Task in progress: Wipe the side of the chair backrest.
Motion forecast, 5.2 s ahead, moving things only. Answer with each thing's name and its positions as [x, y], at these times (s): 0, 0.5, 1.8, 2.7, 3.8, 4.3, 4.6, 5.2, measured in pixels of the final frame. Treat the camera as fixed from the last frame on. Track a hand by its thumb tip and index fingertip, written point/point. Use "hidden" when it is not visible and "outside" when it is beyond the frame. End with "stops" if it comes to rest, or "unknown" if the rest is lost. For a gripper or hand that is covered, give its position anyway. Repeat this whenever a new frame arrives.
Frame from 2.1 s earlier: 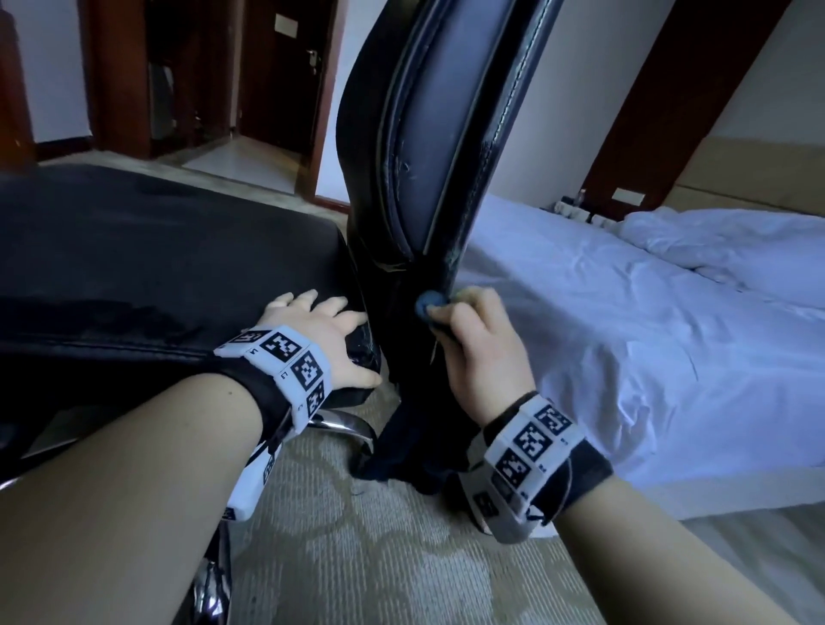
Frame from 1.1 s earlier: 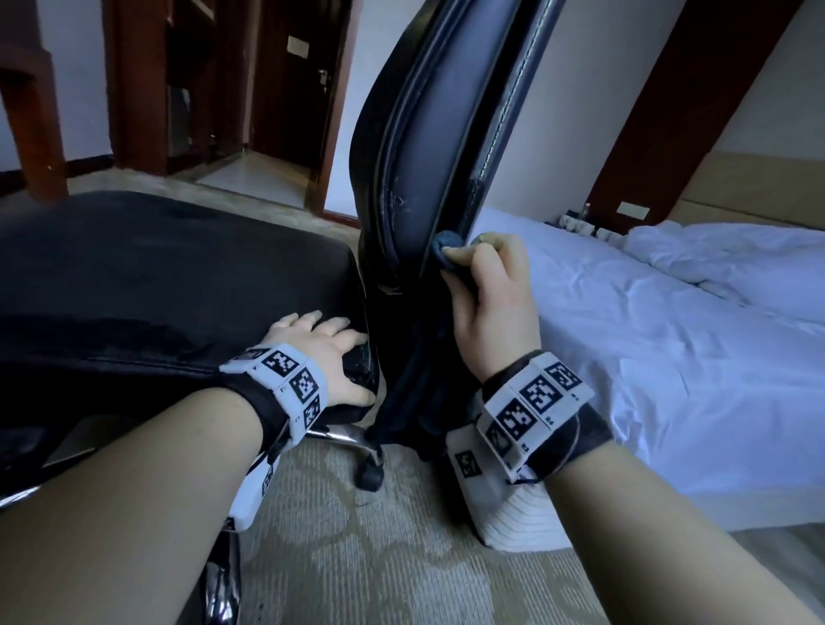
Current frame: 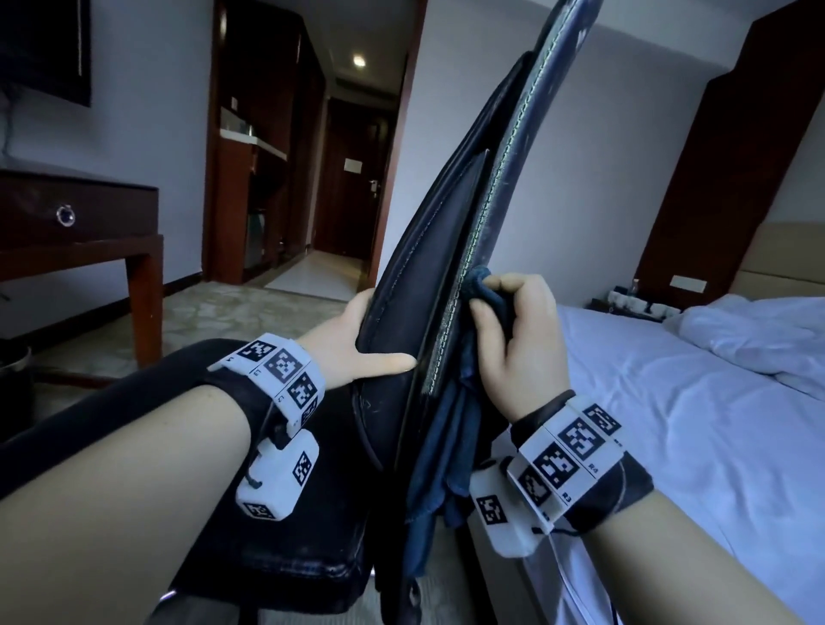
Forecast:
dark blue cleaning cloth: [451, 406] [513, 353] [528, 221] [519, 260] [506, 314] [516, 322] [511, 327] [454, 317]
left hand: [417, 361]/[385, 287] [475, 194]/[458, 153] [568, 60]/[634, 41] [598, 82]/[623, 49] [460, 306]/[449, 204] [457, 307]/[453, 210] [447, 311]/[445, 212] [413, 328]/[413, 217]
right hand: [479, 300]/[481, 287] [538, 250]/[533, 246] [560, 104]/[564, 109] [548, 161]/[546, 157] [543, 218]/[544, 216] [542, 233]/[551, 227] [535, 227]/[545, 228] [488, 205]/[491, 194]

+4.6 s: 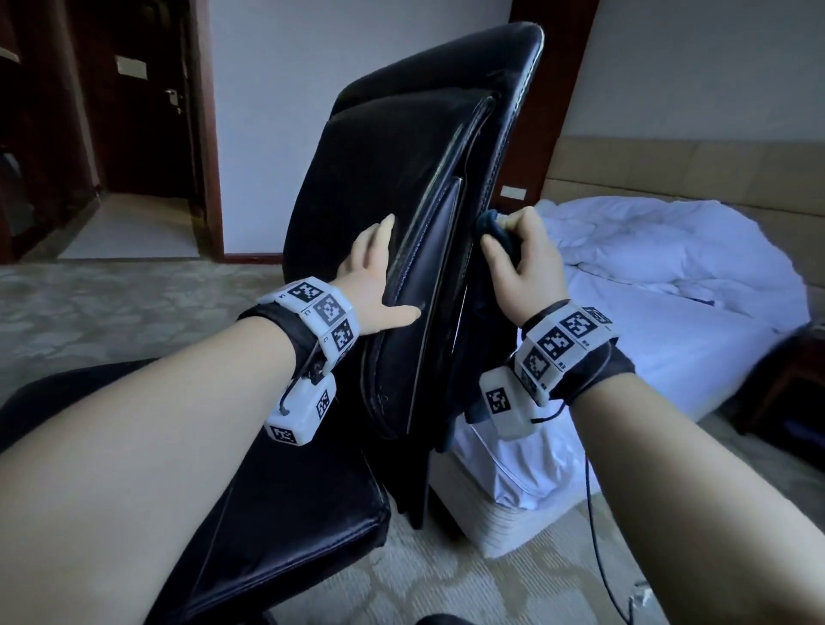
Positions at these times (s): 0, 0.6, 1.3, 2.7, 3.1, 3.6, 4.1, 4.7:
dark blue cleaning cloth: [483, 322] [454, 333] [467, 373] [452, 408] [461, 383] [462, 377] [449, 390] [451, 379]
left hand: [417, 312]/[392, 215] [399, 338]/[371, 230] [399, 334]/[374, 224] [398, 341]/[361, 244] [403, 342]/[354, 248] [412, 347]/[374, 225] [393, 333]/[370, 228] [409, 326]/[382, 238]
right hand: [488, 235]/[500, 239] [469, 235]/[469, 224] [461, 286]/[460, 276] [454, 321]/[461, 315] [463, 302]/[468, 293] [477, 312]/[474, 289] [459, 318]/[451, 303] [464, 311]/[463, 314]

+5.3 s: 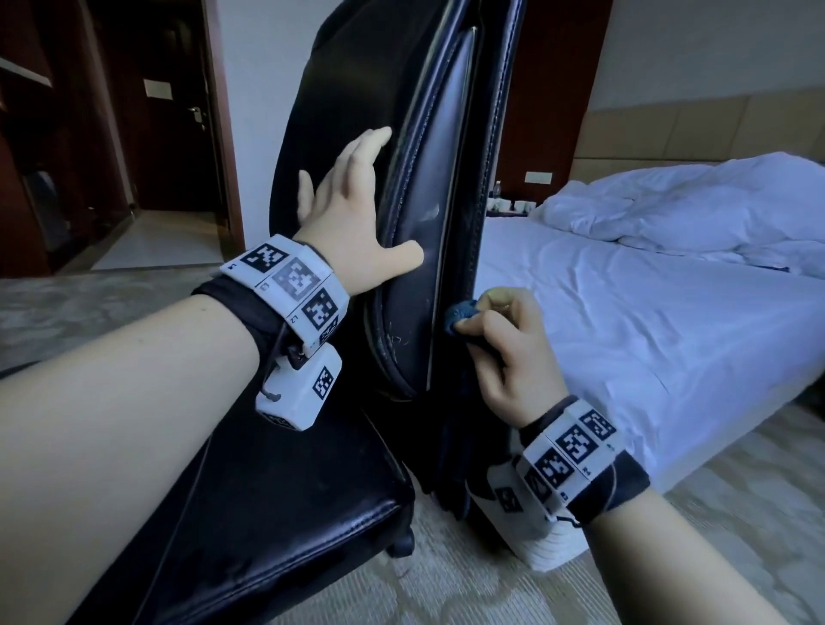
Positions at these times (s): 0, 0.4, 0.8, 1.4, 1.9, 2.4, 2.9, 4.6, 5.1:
dark blue cleaning cloth: [464, 399] [472, 348] [483, 374] [484, 333] [505, 273] [534, 146] [511, 95] [493, 102] [476, 119]
left hand: [419, 244]/[387, 126] [419, 243]/[392, 132] [418, 243]/[387, 136] [404, 282]/[353, 198] [411, 203]/[377, 116] outside outside outside outside
right hand: [472, 334]/[456, 324] [482, 270]/[484, 267] [488, 293]/[485, 287] [489, 241]/[484, 236] [529, 164]/[525, 141] outside outside [473, 115]/[475, 96] [456, 120]/[460, 117]

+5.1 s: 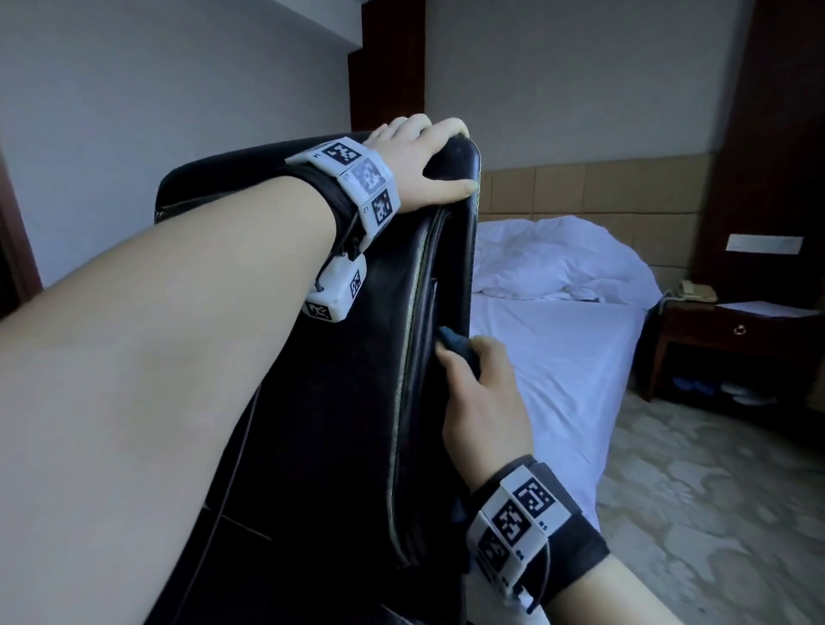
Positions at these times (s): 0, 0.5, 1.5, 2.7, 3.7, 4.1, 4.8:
dark blue cleaning cloth: [456, 348] [465, 355] [484, 451] [471, 556] [470, 536] [460, 534] [442, 472]
left hand: [478, 185]/[464, 151] [497, 193]/[470, 149] [446, 418]/[418, 284] [418, 607]/[382, 489] [422, 586]/[383, 482] [417, 543]/[380, 456] [408, 530]/[382, 452]
right hand: [437, 348]/[440, 346] [448, 366]/[439, 353] [476, 412]/[459, 383] [466, 484]/[462, 442] [464, 432]/[453, 384] [452, 441]/[440, 400] [441, 481]/[428, 444]

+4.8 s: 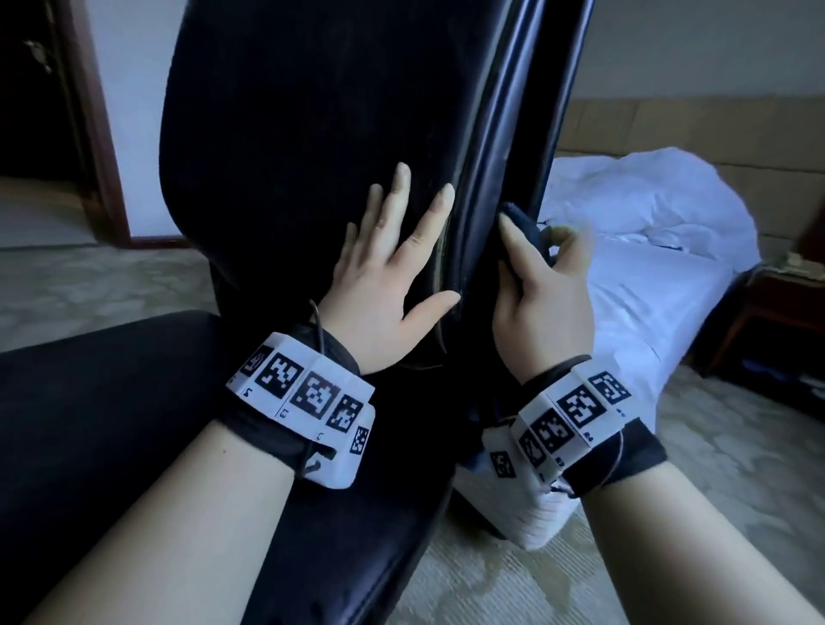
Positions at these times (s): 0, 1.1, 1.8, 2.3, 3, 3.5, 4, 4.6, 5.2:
dark blue cleaning cloth: [509, 251] [513, 326] [545, 229] [566, 282] [603, 155] [568, 273] [462, 380] [505, 323] [482, 337]
left hand: [457, 292]/[443, 184] [464, 306]/[443, 195] [460, 316]/[449, 193] [480, 318]/[464, 187] [534, 212]/outside [484, 213]/[503, 51] [457, 210]/[480, 67] [452, 203]/[496, 122] [470, 261]/[482, 150]
right hand: [505, 261]/[498, 214] [519, 276]/[510, 224] [557, 138]/[555, 71] [549, 305]/[556, 240] [587, 192]/[579, 116] [555, 295]/[549, 240] [444, 387]/[431, 376] [495, 348]/[487, 298] [462, 385]/[466, 321]

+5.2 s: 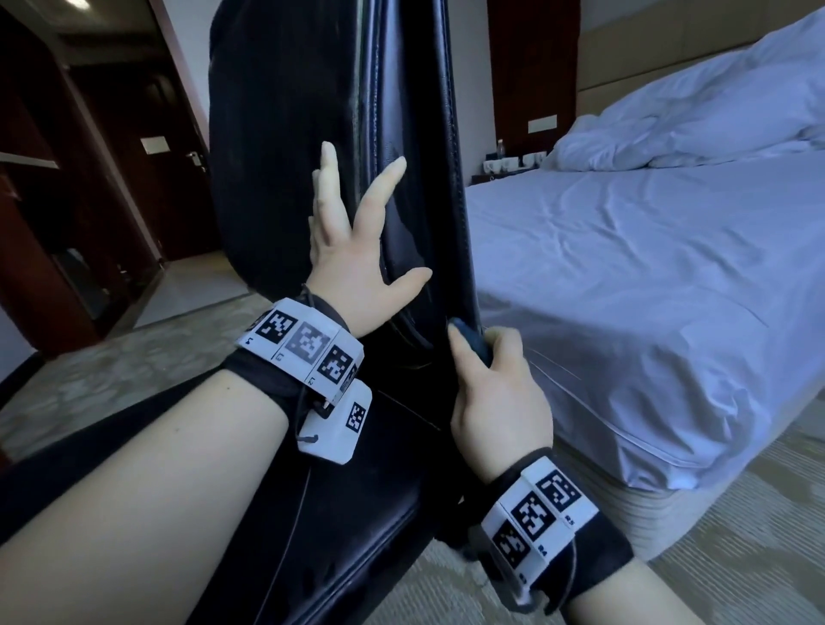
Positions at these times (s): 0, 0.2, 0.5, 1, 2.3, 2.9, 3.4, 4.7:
dark blue cleaning cloth: [469, 341] [460, 328] [476, 328] [491, 346] [405, 314] [396, 166] [403, 229] [460, 123]
left hand: [427, 271]/[400, 163] [427, 272]/[401, 166] [426, 272]/[399, 163] [424, 272]/[399, 167] [352, 222]/[326, 163] [330, 87]/[302, 14] [333, 91]/[320, 16] [392, 37]/outside
right hand: [455, 393]/[447, 328] [453, 383]/[438, 315] [460, 368]/[445, 311] [494, 345]/[490, 302] [406, 323]/[390, 300] outside [377, 96]/[364, 69] outside

